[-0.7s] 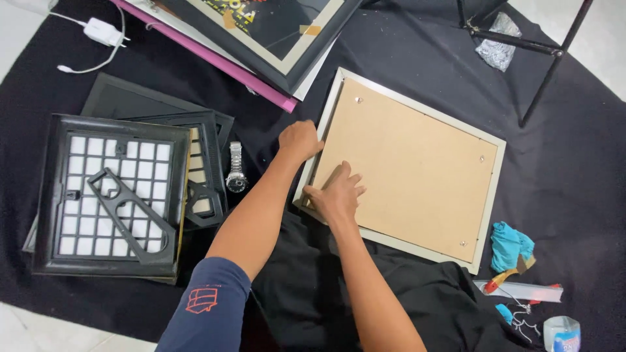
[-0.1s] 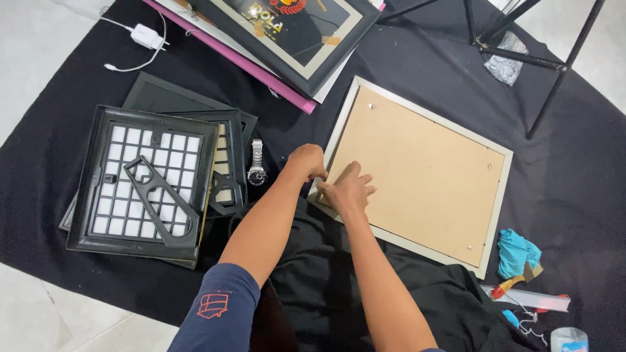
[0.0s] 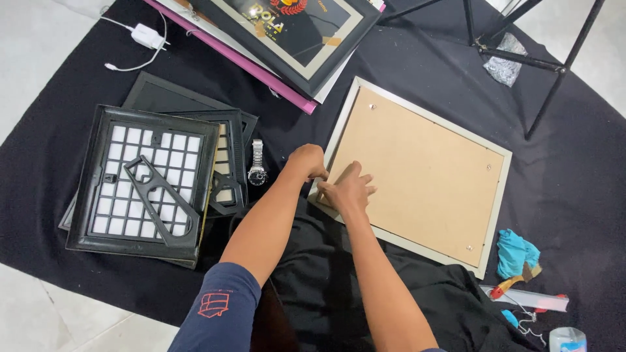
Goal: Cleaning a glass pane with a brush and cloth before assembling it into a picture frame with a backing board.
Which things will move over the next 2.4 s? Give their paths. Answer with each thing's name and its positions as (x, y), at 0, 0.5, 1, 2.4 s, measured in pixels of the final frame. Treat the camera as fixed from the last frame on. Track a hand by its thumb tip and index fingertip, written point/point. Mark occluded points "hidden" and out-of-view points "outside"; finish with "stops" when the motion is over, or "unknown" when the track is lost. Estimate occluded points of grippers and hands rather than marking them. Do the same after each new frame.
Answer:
right hand: (317, 183)/(356, 166) (318, 184)/(353, 164) (317, 182)/(347, 162) (357, 215)/(357, 201)

